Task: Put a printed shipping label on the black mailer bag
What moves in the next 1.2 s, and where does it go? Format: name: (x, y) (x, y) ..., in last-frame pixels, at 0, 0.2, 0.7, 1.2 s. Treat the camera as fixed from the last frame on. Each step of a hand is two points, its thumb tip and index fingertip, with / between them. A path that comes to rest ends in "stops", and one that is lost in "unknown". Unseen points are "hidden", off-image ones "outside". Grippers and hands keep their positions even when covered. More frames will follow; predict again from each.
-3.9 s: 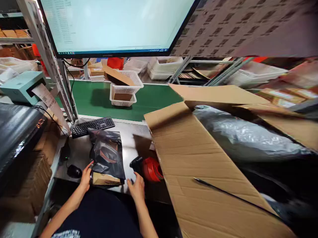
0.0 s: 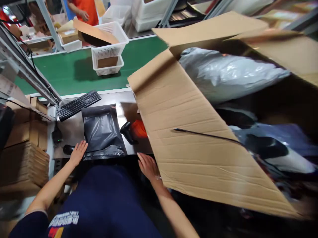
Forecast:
black mailer bag: (102, 133) (103, 133) (103, 139) (103, 131)
left hand: (80, 151)/(87, 145) (85, 150)/(93, 145) (80, 160)/(91, 154) (82, 143)/(83, 146)
right hand: (140, 159)/(137, 155) (128, 149)/(119, 143) (129, 159)/(116, 155) (122, 139)/(120, 139)

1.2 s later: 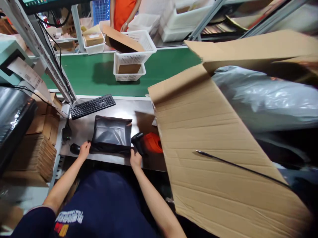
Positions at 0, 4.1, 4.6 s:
white printed shipping label: (28, 75) (59, 80) (123, 148)
left hand: (89, 143)/(90, 147) (69, 86)/(71, 85) (113, 154)/(114, 150)
right hand: (131, 149)/(129, 147) (130, 153)/(127, 150) (124, 146)/(125, 146)

